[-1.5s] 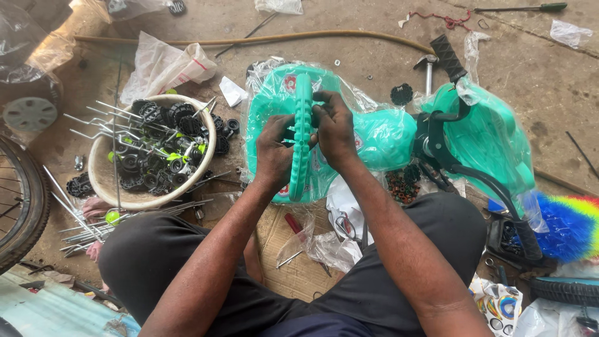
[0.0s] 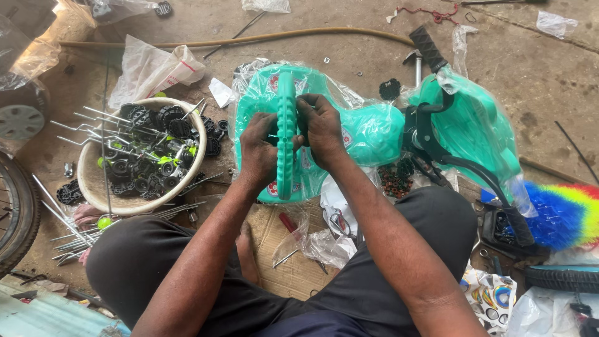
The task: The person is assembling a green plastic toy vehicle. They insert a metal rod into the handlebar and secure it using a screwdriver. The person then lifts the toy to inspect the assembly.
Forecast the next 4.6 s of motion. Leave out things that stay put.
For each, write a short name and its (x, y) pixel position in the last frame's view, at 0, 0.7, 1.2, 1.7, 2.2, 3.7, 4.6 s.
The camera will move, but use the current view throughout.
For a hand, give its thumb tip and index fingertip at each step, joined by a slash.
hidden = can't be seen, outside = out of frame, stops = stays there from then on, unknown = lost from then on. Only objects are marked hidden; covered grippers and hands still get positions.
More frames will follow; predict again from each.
left hand: (304, 139)/(291, 116) (303, 141)/(290, 116) (302, 139)/(288, 114) (301, 136)/(288, 116) (303, 138)/(293, 122) (291, 139)/(278, 122) (258, 108)/(264, 97)
right hand: (302, 104)/(298, 102) (302, 104)/(297, 98) (302, 101)/(296, 116) (300, 114)/(297, 111) (300, 106)/(297, 95) (290, 116)/(278, 109) (337, 107)/(331, 102)

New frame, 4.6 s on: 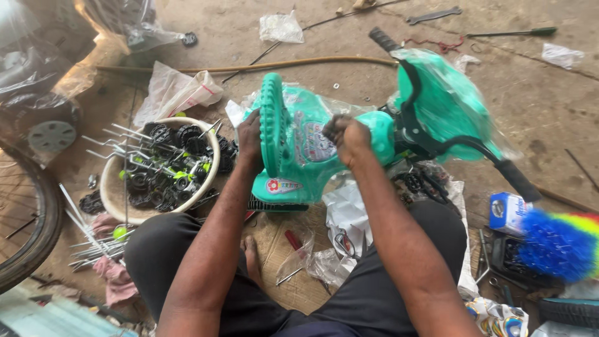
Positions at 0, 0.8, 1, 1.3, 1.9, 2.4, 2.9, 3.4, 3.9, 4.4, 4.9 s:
red-handled screwdriver: (303, 255) (303, 255) (303, 255) (304, 250) (279, 243) (327, 163) (329, 165) (324, 161) (314, 143) (309, 135) (306, 136)
left hand: (267, 117)/(272, 107) (260, 110)/(265, 109) (269, 112)/(272, 107) (273, 110)/(274, 101) (262, 103)/(262, 94) (310, 146)/(313, 143) (319, 148)/(319, 150) (245, 106)/(244, 96) (278, 106)/(282, 104) (284, 110)/(284, 103) (277, 113)/(280, 105)
right hand: (339, 119)/(334, 115) (324, 151)/(319, 144) (317, 208)/(312, 205) (295, 251)/(307, 248) (281, 254)/(282, 242) (354, 142)/(335, 139) (342, 144)/(328, 141) (321, 133)/(320, 120) (303, 114)/(297, 112) (297, 120)/(289, 108) (294, 117)/(290, 108)

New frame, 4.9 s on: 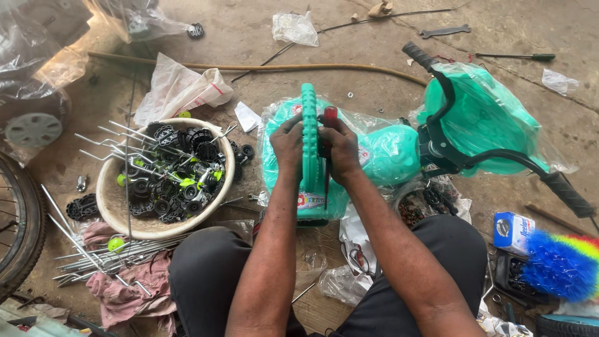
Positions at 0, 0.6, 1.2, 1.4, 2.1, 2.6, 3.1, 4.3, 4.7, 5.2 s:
red-handled screwdriver: (328, 150) (390, 119) (391, 123) (389, 122) (387, 122) (382, 120) (382, 119) (380, 118) stops
left hand: (301, 123)/(304, 114) (290, 126)/(290, 120) (283, 128)/(287, 123) (289, 128)/(292, 123) (282, 123)/(282, 120) (286, 124)/(286, 120) (290, 122)/(291, 122) stops
right hand: (323, 130)/(318, 120) (417, 109)/(446, 103) (418, 118)/(444, 117) (419, 117)/(443, 117) (421, 115)/(440, 115) (415, 112)/(423, 106) (410, 107)/(424, 103) (404, 111)/(417, 100) (411, 108)/(425, 100) (408, 114)/(420, 104)

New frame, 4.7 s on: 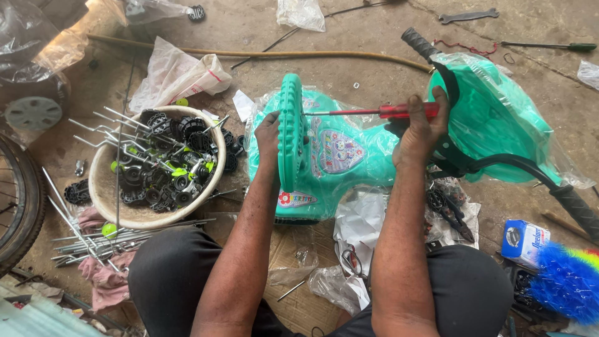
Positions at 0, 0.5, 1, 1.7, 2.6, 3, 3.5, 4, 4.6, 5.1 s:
red-handled screwdriver: (376, 111) (374, 108) (373, 107) (374, 111) (371, 108) (365, 120) (364, 127) (365, 122) (367, 119) (366, 126)
left hand: (286, 112)/(290, 114) (283, 110)/(286, 110) (286, 108)/(288, 107) (284, 108)/(289, 108) (283, 108)/(287, 109) (279, 111)/(281, 108) (280, 114)/(280, 113) (278, 112)/(282, 117) (276, 114)/(281, 115) (272, 112)/(278, 115)
right hand: (415, 98)/(434, 88) (411, 105)/(427, 94) (410, 100)/(425, 89) (412, 94)/(426, 91) (408, 100)/(427, 87) (380, 106)/(395, 110) (377, 139)/(389, 120) stops

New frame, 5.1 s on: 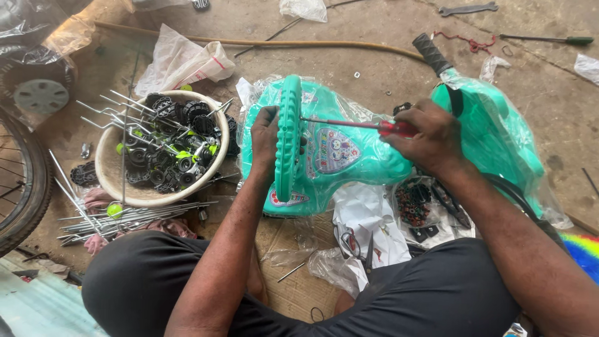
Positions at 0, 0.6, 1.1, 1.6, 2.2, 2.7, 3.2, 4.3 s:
left hand: (280, 109)/(285, 112) (283, 115)/(288, 115) (277, 124)/(279, 119) (279, 126)/(280, 121) (282, 124)/(287, 117) (278, 126)/(283, 115) (285, 122)/(284, 114) (280, 122)/(282, 112)
right hand: (383, 136)/(398, 121) (379, 154)/(381, 132) (376, 127)/(381, 110) (382, 137)/(384, 124) (380, 108)/(382, 122) (380, 123)/(388, 110) (384, 143)/(382, 124) (384, 131)/(389, 118)

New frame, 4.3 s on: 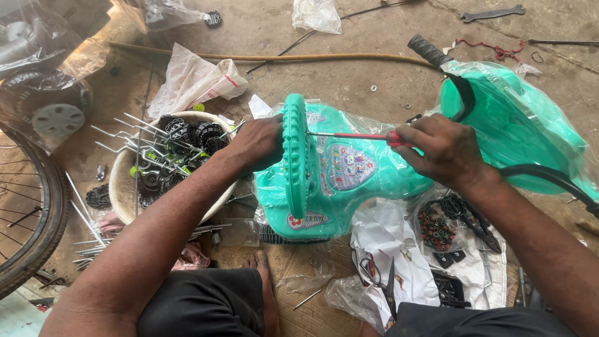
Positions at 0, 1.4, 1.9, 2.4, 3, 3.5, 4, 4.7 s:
red-handled screwdriver: (380, 138) (386, 150) (422, 145) (411, 130) (385, 155) (387, 144) (386, 147) (382, 158)
left hand: (283, 141)/(285, 130) (293, 146)/(293, 145) (318, 141)/(329, 137) (315, 141)/(326, 140) (300, 152)/(296, 136) (296, 152)/(293, 138) (293, 151)/(293, 138) (289, 152)/(288, 142)
right hand: (396, 148)/(401, 135) (398, 155)/(395, 161) (431, 165)/(428, 153) (418, 142)/(421, 118) (400, 147)/(396, 160) (400, 155)/(405, 142) (400, 157)/(410, 139) (395, 166)/(382, 156)

